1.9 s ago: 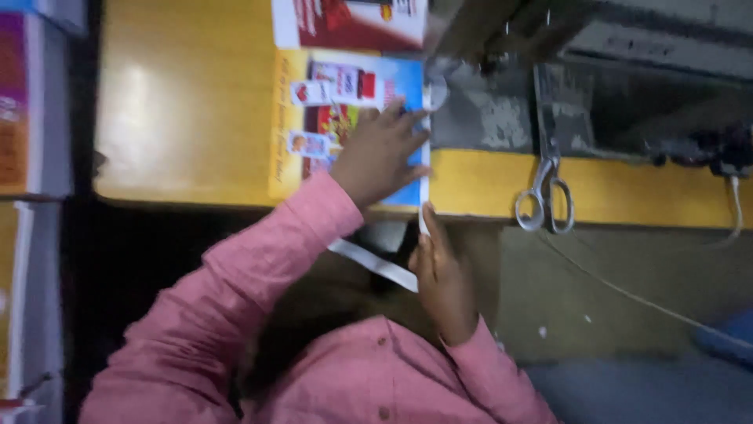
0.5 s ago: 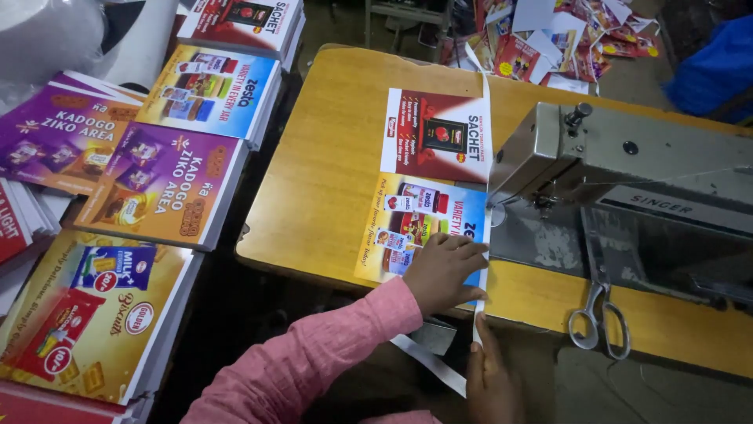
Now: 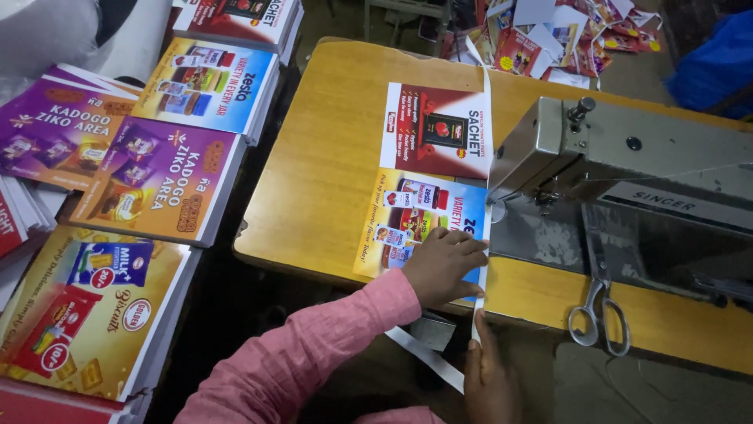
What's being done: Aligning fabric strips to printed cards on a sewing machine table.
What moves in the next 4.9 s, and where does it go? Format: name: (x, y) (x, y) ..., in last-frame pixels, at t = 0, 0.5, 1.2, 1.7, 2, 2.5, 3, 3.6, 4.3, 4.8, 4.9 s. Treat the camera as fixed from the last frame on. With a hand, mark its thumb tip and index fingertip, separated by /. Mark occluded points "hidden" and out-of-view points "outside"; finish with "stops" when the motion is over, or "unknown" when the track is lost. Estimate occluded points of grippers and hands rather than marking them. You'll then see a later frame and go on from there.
white fabric strip: (479, 306) (479, 305) (480, 305) (479, 299) (479, 297) (480, 278) (482, 258) (483, 259) (480, 277) stops
red and white Sachet card: (437, 131) (437, 131) (437, 131) (437, 131) (437, 131) (447, 147) (442, 132) (437, 117) (420, 104) stops
blue and yellow Zesta card: (422, 227) (421, 227) (422, 228) (421, 226) (424, 227) (431, 197) (433, 172) (429, 165) (430, 177) stops
left hand: (484, 293)/(487, 263) (483, 292)/(487, 262) (484, 294)/(488, 261) (482, 303)/(480, 286) (470, 307)/(476, 304) (476, 275)/(481, 262) (476, 251)/(483, 235) (480, 241)/(485, 224) (451, 376)/(458, 342) outside/(252, 395) (280, 398)/(275, 378)
right hand: (473, 346)/(478, 312) (476, 340)/(480, 314) (480, 341)/(484, 309) (476, 346)/(479, 312) (473, 347)/(476, 312) (485, 298)/(479, 276) (489, 265)/(481, 250) (486, 279)/(482, 261) (482, 336)/(486, 307) (481, 339)/(485, 311) (476, 338)/(480, 310)

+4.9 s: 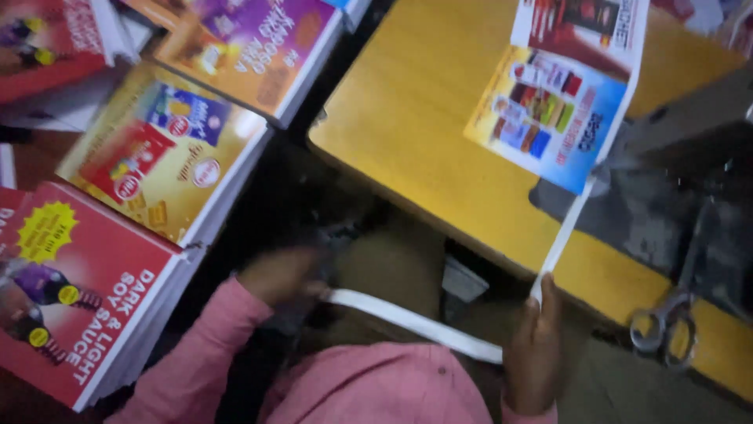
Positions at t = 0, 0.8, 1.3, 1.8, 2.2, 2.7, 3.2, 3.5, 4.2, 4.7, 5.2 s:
white fabric strip: (557, 250) (559, 251) (560, 253) (553, 265) (556, 267) (558, 269) (555, 269) (557, 261) (569, 238) (552, 265) (548, 269)
purple Kadogo Ziko card: (249, 45) (251, 43) (366, 108) (476, 230) (474, 229) (482, 228) (486, 231) (485, 229) (500, 202) (500, 192) (510, 180)
left hand: (314, 294)/(312, 276) (284, 95)/(285, 107) (400, 154)/(404, 157) (551, 327)/(529, 303) (541, 239)/(551, 218) (547, 255)/(558, 234) (559, 257)/(580, 239) (563, 285)/(567, 242) (572, 249)/(580, 214) (570, 243)/(572, 216) (561, 265)/(563, 234)
right hand: (535, 306)/(546, 281) (533, 309)/(544, 283) (534, 312)/(547, 285) (545, 324)/(550, 292) (543, 316)/(552, 290) (546, 310)/(555, 285) (528, 315)/(544, 285) (529, 313)/(540, 284) (553, 279)/(556, 255) (532, 312)/(545, 284) (532, 305)/(542, 274)

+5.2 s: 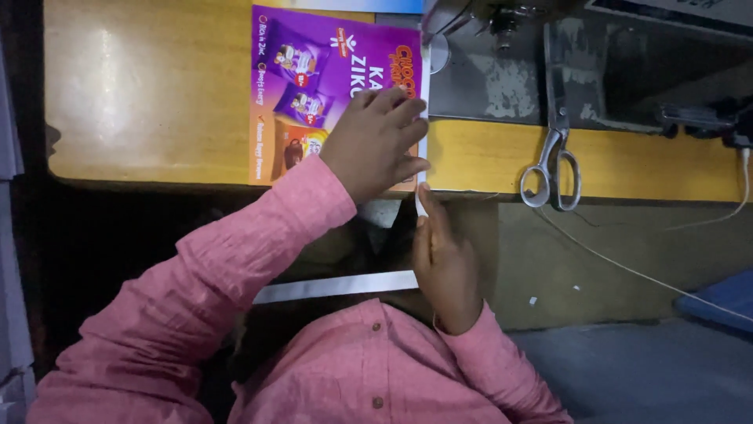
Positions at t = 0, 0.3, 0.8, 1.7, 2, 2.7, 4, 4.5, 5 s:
white fabric strip: (421, 177) (422, 167) (429, 118) (426, 158) (420, 198) (405, 171) (423, 164) (423, 175) (423, 177)
purple Kadogo Ziko card: (337, 97) (337, 72) (348, 25) (346, 37) (343, 36) (337, 11) stops
metal scissors: (555, 135) (555, 135) (555, 135) (555, 135) (555, 135) (591, 113) stops
left hand: (433, 165)/(422, 129) (425, 155)/(419, 131) (420, 130)/(417, 126) (431, 132)/(422, 118) (430, 154)/(422, 127) (405, 213)/(391, 181) (396, 184)/(393, 166) (435, 167)/(435, 123) (441, 180)/(429, 146)
right hand: (420, 223)/(415, 188) (423, 198)/(420, 166) (432, 152)/(425, 132) (435, 197)/(428, 166) (491, 230)/(493, 208) (562, 169)/(565, 144) (422, 216)/(431, 170) (424, 232)/(423, 188) (419, 241)/(418, 194)

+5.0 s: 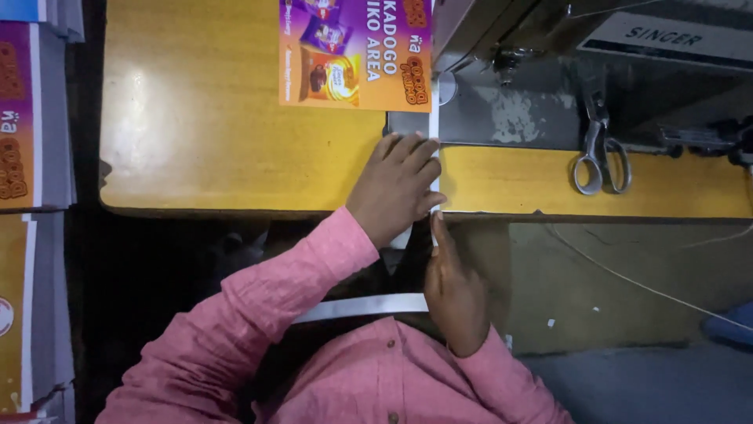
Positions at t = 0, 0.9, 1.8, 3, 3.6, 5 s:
white fabric strip: (435, 194) (437, 175) (436, 181) (446, 200) (446, 198) (441, 151)
gold biscuits card: (11, 312) (11, 312) outside (364, 173) (364, 165) (361, 82)
left hand: (452, 197)/(440, 165) (398, 206)/(405, 172) (60, 325)/(26, 319) (438, 181)/(433, 165) (441, 172)/(451, 143) (434, 165)/(435, 154)
right hand: (433, 255)/(431, 210) (440, 244)/(443, 210) (439, 255)/(443, 220) (455, 245)/(451, 214) (449, 251)/(445, 216) (443, 187)/(435, 174)

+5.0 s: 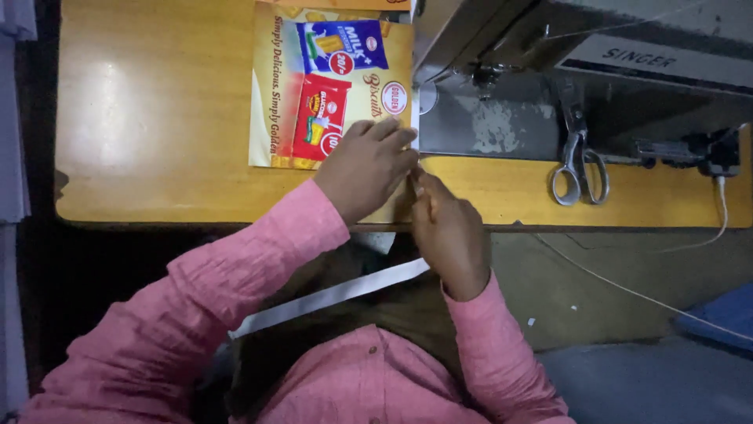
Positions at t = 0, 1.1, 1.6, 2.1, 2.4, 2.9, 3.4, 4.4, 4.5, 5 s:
white fabric strip: (415, 159) (416, 208) (414, 211) (416, 214) (417, 209) (418, 202) (418, 219) (419, 211) (413, 217) (425, 202)
gold biscuits card: (333, 87) (333, 71) (333, 73) (332, 55) (336, 38) (334, 21) (330, 60) stops
left hand: (409, 173)/(410, 161) (426, 176)/(417, 151) (428, 185)/(419, 163) (429, 220)/(417, 189) (430, 201)/(420, 168) (428, 177)/(420, 148) (421, 225)/(418, 203) outside outside outside
right hand: (416, 196)/(409, 181) (419, 268)/(412, 230) (422, 275)/(411, 231) (411, 270)/(408, 232) (414, 257)/(414, 218) (417, 248)/(417, 212) (419, 270)/(421, 237) (420, 276)/(420, 241) (415, 284)/(415, 250) (428, 273)/(426, 240)

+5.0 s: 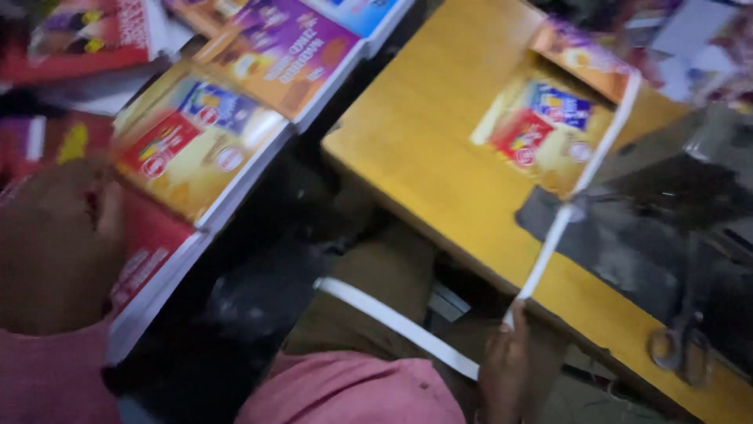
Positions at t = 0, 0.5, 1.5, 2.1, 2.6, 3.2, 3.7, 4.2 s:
white fabric strip: (535, 273) (533, 270) (528, 288) (529, 294) (536, 287) (539, 282) (535, 284) (532, 284)
red soy sauce card: (88, 194) (459, 184) (476, 227) (480, 224) (486, 221) stops
left hand: (109, 183)/(115, 171) (538, 226)/(538, 230) (523, 270)/(535, 239) (535, 260)/(542, 228) (541, 254)/(547, 226) (544, 253)/(568, 226) (546, 251)/(563, 233) (544, 272)/(554, 236)
right hand: (508, 329)/(517, 305) (506, 322)/(520, 297) (513, 318)/(524, 294) (514, 325)/(526, 305) (523, 325)/(533, 304) (521, 326)/(532, 301) (509, 333)/(526, 304) (505, 331)/(521, 302)

